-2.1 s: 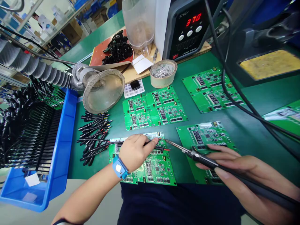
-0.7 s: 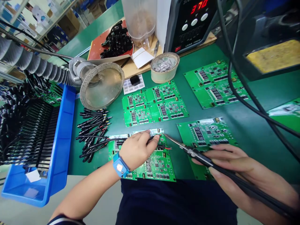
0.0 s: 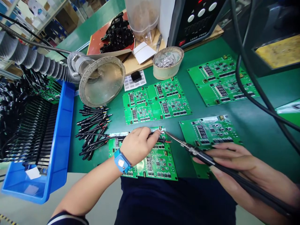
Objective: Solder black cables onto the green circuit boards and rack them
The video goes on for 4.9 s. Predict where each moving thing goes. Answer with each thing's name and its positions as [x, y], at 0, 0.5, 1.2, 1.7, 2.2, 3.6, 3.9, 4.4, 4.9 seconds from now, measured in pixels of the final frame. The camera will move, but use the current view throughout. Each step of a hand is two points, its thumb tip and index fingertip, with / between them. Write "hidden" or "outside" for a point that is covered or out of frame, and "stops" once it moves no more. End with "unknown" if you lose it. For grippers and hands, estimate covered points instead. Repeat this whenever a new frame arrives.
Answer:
soldering iron: [226, 172] [231, 171] [254, 203] [251, 205] [244, 202] [240, 202] [239, 203] stops
long black cable with red leads: [131, 136] [131, 137] [142, 136] stops
long black cable with red leads: [160, 141] [160, 141] [129, 163] [129, 162] stops
left hand: [153, 136]/[158, 131] [153, 136]/[158, 130] [162, 162]/[162, 154] [163, 165]/[162, 154] [165, 164]/[163, 155] [165, 162]/[163, 156] [165, 162]/[166, 147] [165, 160]/[166, 155] [163, 159]/[161, 158]
right hand: [208, 166]/[213, 163] [216, 168]/[226, 168] [266, 210]/[273, 210] [251, 207]/[261, 210] [245, 205]/[251, 208] [239, 206]/[245, 204] [241, 208]/[245, 207] [238, 205]/[244, 210] [246, 211]/[252, 211]

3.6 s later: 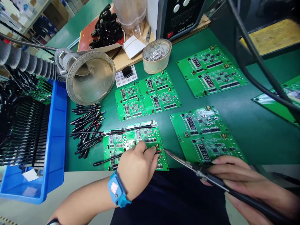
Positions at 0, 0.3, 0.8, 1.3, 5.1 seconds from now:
long black cable with red leads: [121, 156] [121, 155] [121, 155] [121, 155] [143, 172]
left hand: [157, 155]/[155, 149] [156, 155]/[158, 141] [157, 152]/[158, 148] [155, 152]/[153, 152] [81, 130]/[79, 117]
right hand: [223, 190]/[228, 188] [225, 191]/[227, 190] [222, 189]/[225, 192] [230, 194]/[233, 193] unknown

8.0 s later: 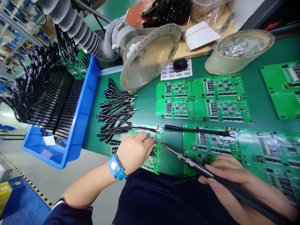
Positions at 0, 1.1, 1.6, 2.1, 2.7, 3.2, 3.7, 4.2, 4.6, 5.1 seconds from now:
soldering iron: [221, 182] [222, 184] [221, 183] [228, 176] [226, 178] [226, 180] [227, 178] [234, 178] [258, 180] [242, 169]
short black connector cable: [153, 142] [153, 142] [137, 145] [137, 145] [136, 138] [137, 138] [137, 138] [136, 138] [135, 137] hidden
left hand: [156, 145]/[153, 140] [154, 144]/[154, 140] [153, 146]/[157, 142] [153, 146]/[156, 142] [153, 142]/[156, 139] [154, 142]/[156, 138] [154, 141]/[155, 138] [153, 140]/[154, 139] [153, 141]/[158, 133] [154, 138]/[154, 115]
right hand: [208, 177]/[205, 169] [208, 177]/[203, 168] [206, 176]/[202, 167] [216, 174]/[218, 165] [207, 171]/[205, 164] [207, 171]/[205, 164] [208, 170]/[208, 164] [221, 175]/[222, 171] [245, 180]/[242, 165] [201, 150]/[210, 127]

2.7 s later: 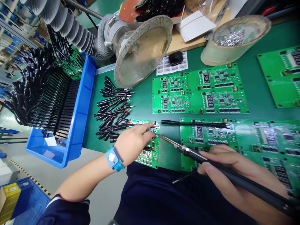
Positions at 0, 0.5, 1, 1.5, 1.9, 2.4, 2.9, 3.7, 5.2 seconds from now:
soldering iron: [220, 169] [220, 170] [222, 169] [228, 168] [250, 169] [232, 159] [219, 145] [218, 169] [222, 178]
short black connector cable: [134, 135] [134, 135] [135, 135] [134, 135] [132, 134] hidden hidden [134, 127] [134, 127]
short black connector cable: hidden hidden hidden hidden hidden hidden [157, 138] [150, 139] [132, 150]
left hand: [151, 138]/[153, 135] [151, 138]/[153, 134] [151, 137]/[152, 134] [150, 136]/[152, 135] [150, 136]/[155, 129] [148, 133]/[147, 111] [176, 139]/[166, 133] [153, 143]/[161, 151] [151, 153]/[153, 146]
right hand: [202, 163]/[200, 157] [202, 163]/[200, 156] [204, 163]/[203, 156] [216, 166]/[216, 162] [238, 170]/[235, 155] [194, 142]/[202, 120] [175, 129]/[185, 108] [178, 145]/[191, 133] [211, 173]/[201, 165]

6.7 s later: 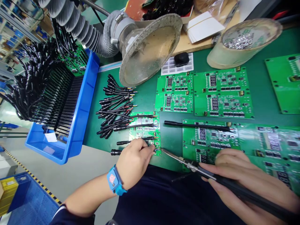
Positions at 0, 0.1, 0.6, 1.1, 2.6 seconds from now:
short black connector cable: [133, 151] [133, 151] [133, 153] [134, 151] [135, 144]
left hand: [153, 152]/[154, 147] [153, 152]/[155, 147] [151, 151]/[152, 149] [152, 151]/[152, 155] [151, 151]/[157, 146]
right hand: [210, 175]/[201, 167] [210, 176]/[201, 167] [210, 176]/[200, 167] [219, 179]/[210, 166] [211, 175]/[200, 165]

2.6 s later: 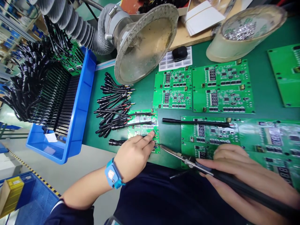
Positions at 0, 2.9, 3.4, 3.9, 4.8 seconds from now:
soldering iron: [223, 178] hidden hidden outside outside
short black connector cable: [130, 144] [124, 148] stops
short black connector cable: hidden [118, 101] [111, 92] [192, 121] [220, 143]
left hand: [149, 149]/[155, 144] [118, 104]/[118, 101] [109, 96]/[109, 92] [213, 126]/[214, 112] [219, 146]/[239, 134]

